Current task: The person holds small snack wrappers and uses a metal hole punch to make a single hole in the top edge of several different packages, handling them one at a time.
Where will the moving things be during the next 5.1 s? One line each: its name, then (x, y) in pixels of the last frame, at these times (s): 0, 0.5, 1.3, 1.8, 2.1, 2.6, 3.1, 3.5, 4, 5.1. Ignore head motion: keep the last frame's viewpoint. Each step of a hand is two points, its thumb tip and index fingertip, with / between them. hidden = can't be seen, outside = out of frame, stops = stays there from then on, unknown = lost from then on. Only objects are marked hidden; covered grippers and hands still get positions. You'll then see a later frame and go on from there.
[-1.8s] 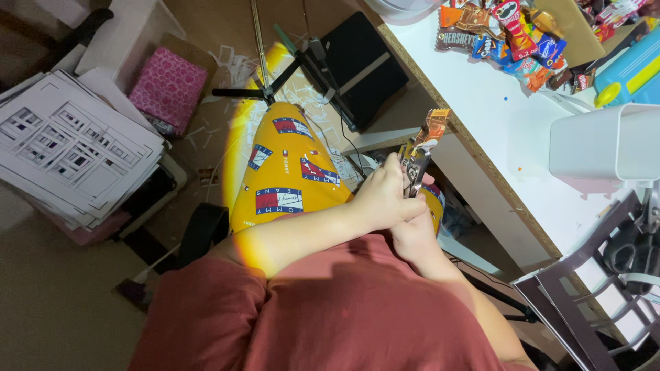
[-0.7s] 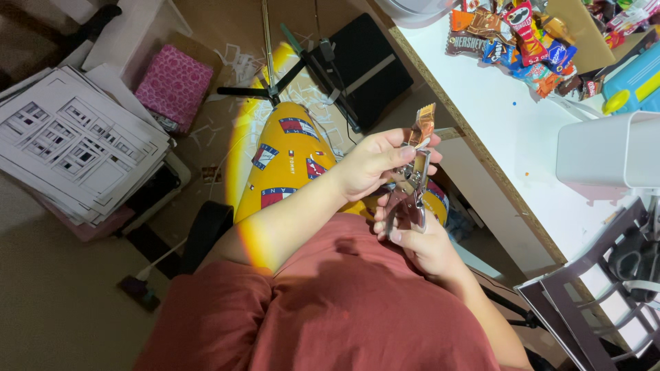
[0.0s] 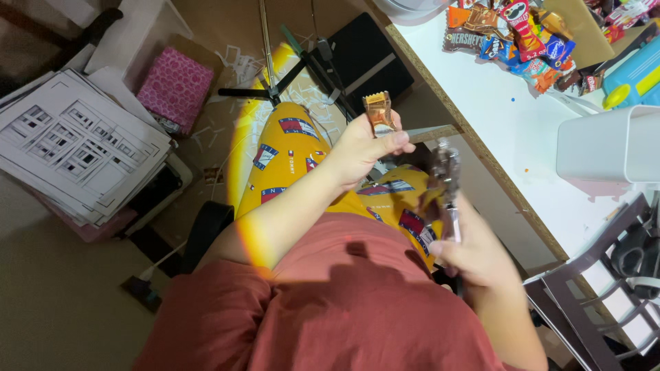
metal hole punch pliers: (448, 191) (496, 120) (504, 105) stops
brown and orange mini snack packet: (379, 113) (394, 107) (432, 164) (433, 160) (460, 137) (548, 45) (552, 34) stops
left hand: (403, 134)/(405, 121) (401, 129)/(418, 122) (415, 174)/(419, 175) (419, 139)/(424, 151) (413, 130)/(421, 141) (412, 148)/(419, 149) (411, 152)/(415, 151) (408, 154)/(411, 152) (408, 151)/(412, 149) (427, 143)/(447, 129)
right hand: (436, 252)/(424, 188) (487, 168)/(523, 114) (443, 170)/(445, 143) (444, 180)/(447, 170) (471, 162)/(470, 155) (548, 83)/(545, 71) (594, 30)/(602, 12) (588, 17)/(604, 3) (640, 7)/outside (496, 173)/(500, 152)

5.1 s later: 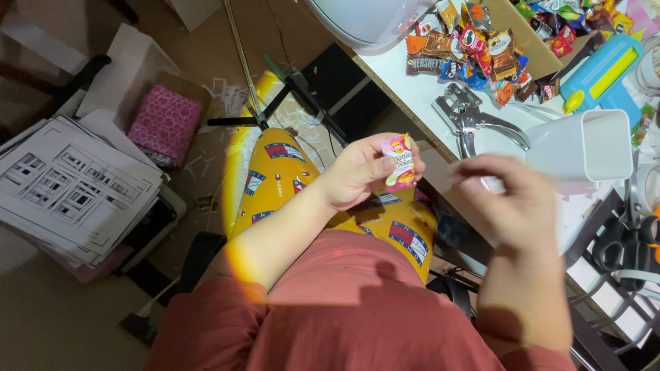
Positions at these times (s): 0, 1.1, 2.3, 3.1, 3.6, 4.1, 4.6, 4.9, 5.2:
metal hole punch pliers: (468, 120) (469, 121) (423, 191) (414, 192) (423, 190) (428, 186) (429, 187) (430, 185) (435, 186)
pink Kettle Cooked mini chip packet: (398, 163) (393, 167) (389, 138) (382, 134) (394, 148) (396, 150) (401, 158) (403, 161) (403, 163)
left hand: (396, 164)/(416, 148) (394, 158)/(402, 156) (391, 143)/(383, 126) (387, 140)/(380, 128) (395, 157)/(393, 141) (397, 164)/(394, 132) (402, 171)/(401, 142) (405, 175)/(404, 145) (407, 176)/(405, 146)
right hand: (467, 184)/(468, 165) (454, 174)/(492, 113) (447, 265)/(407, 186) (441, 261)/(402, 191) (454, 259)/(411, 193) (462, 254)/(410, 192) (476, 251)/(411, 189) (482, 251)/(406, 189) (485, 252)/(412, 188)

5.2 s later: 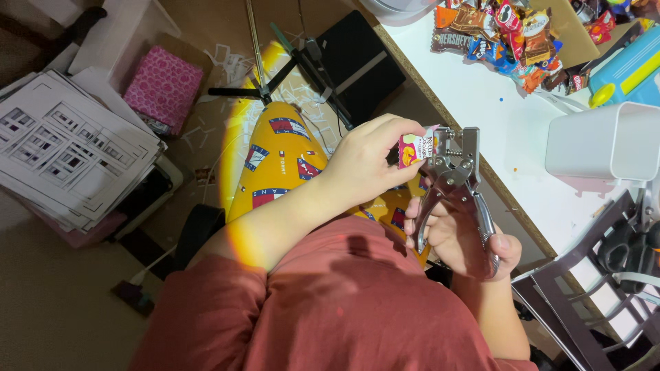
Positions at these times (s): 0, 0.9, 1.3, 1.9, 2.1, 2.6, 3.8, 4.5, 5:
metal hole punch pliers: (454, 175) (463, 181) (463, 181) (460, 178) (451, 177) (455, 174) (463, 173) (486, 111) (493, 106)
pink Kettle Cooked mini chip packet: (417, 148) (420, 151) (422, 150) (421, 149) (415, 148) (414, 147) (411, 145) (402, 140) (404, 140)
left hand: (419, 162)/(421, 130) (422, 163)/(424, 134) (422, 163)/(426, 134) (423, 162)/(426, 131) (419, 159)/(421, 127) (419, 158)/(418, 133) (414, 160)/(415, 129) (407, 154)/(401, 126) (408, 152)/(405, 127)
right hand: (498, 248)/(424, 176) (497, 260)/(436, 182) (495, 263)/(429, 179) (479, 258)/(432, 182) (465, 250)/(429, 186) (500, 238)/(426, 183) (523, 250)/(437, 187) (476, 166)/(496, 109) (622, 136)/(619, 123)

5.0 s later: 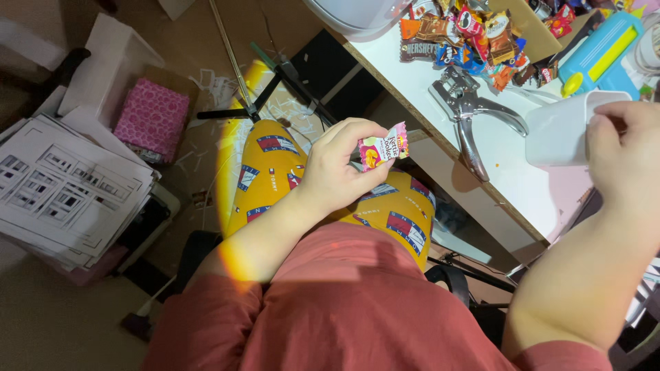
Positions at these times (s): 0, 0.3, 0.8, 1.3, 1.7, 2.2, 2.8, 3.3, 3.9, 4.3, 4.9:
pink Kettle Cooked mini chip packet: (384, 148) (386, 150) (389, 152) (391, 153) (400, 165) (399, 171) (399, 174) (398, 173) (406, 177) (402, 176) (390, 155)
left hand: (390, 159)/(383, 136) (393, 162)/(384, 138) (397, 166)/(386, 140) (399, 167)/(389, 140) (406, 177)/(398, 151) (405, 185)/(399, 152) (406, 189)/(399, 159) (405, 191)/(399, 159) (408, 191)/(409, 161) (403, 185)/(407, 165) (387, 160)/(398, 151)
right hand: (598, 120)/(593, 108) (555, 144)/(558, 140) (571, 131)/(577, 119) (621, 116)/(620, 112) (482, 168)/(492, 162) (426, 174)/(434, 172) (420, 177)/(421, 177) (418, 180)/(416, 181) (428, 182)/(424, 178) (412, 174)/(416, 179) (418, 170)/(426, 155)

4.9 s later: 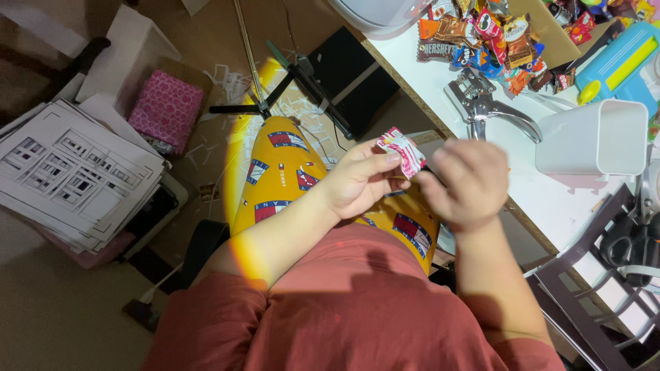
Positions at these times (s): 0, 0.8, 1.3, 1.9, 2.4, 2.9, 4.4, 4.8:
metal hole punch pliers: (481, 107) (477, 155) (424, 195) (422, 193) (422, 196) (421, 194) (413, 187) (406, 191)
pink Kettle Cooked mini chip packet: (402, 153) (384, 135) (382, 135) (387, 141) (388, 146) (389, 140) (418, 138) (405, 145)
left hand: (400, 158)/(411, 149) (381, 144)/(392, 123) (381, 147)/(395, 123) (389, 153)/(402, 133) (388, 156)/(405, 139) (387, 152)/(404, 130) (422, 222)/(411, 170) (421, 228)/(424, 203)
right hand: (431, 169)/(440, 153) (465, 209)/(486, 139) (471, 255)/(403, 197) (472, 253)/(405, 194) (500, 251)/(405, 211) (470, 256)/(406, 200) (383, 220)/(382, 199) (387, 224)/(383, 200)

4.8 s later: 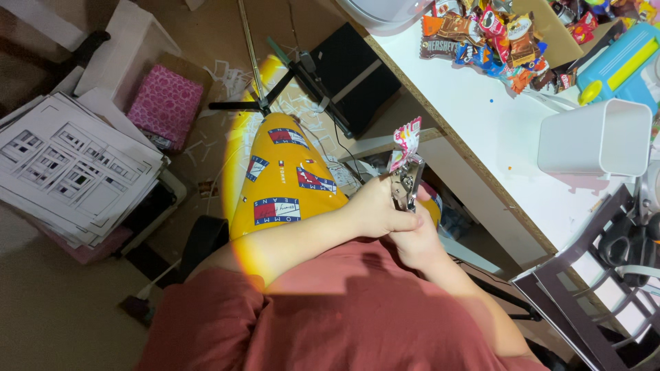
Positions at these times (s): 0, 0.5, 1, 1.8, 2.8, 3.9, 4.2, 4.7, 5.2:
metal hole punch pliers: (406, 188) (409, 181) (409, 184) (459, 142) (481, 104) stops
pink Kettle Cooked mini chip packet: (405, 142) (408, 131) (399, 129) (411, 111) (436, 149) (434, 159) (428, 165) (509, 86) (517, 25)
left hand: (420, 225)/(424, 200) (428, 210)/(422, 193) (401, 153)/(416, 126) (414, 138)/(407, 102) (423, 155)/(439, 129) (429, 165)/(431, 147) (421, 167)/(432, 146) (397, 137)/(388, 143) (373, 142)/(388, 142)
right hand: (386, 221)/(383, 197) (394, 225)/(388, 204) (418, 243)/(379, 199) (457, 196)/(478, 135) (432, 155)/(465, 113) (449, 163)/(457, 138) (437, 165)/(452, 142) (519, 101)/(535, 85) (566, 25)/(565, 19)

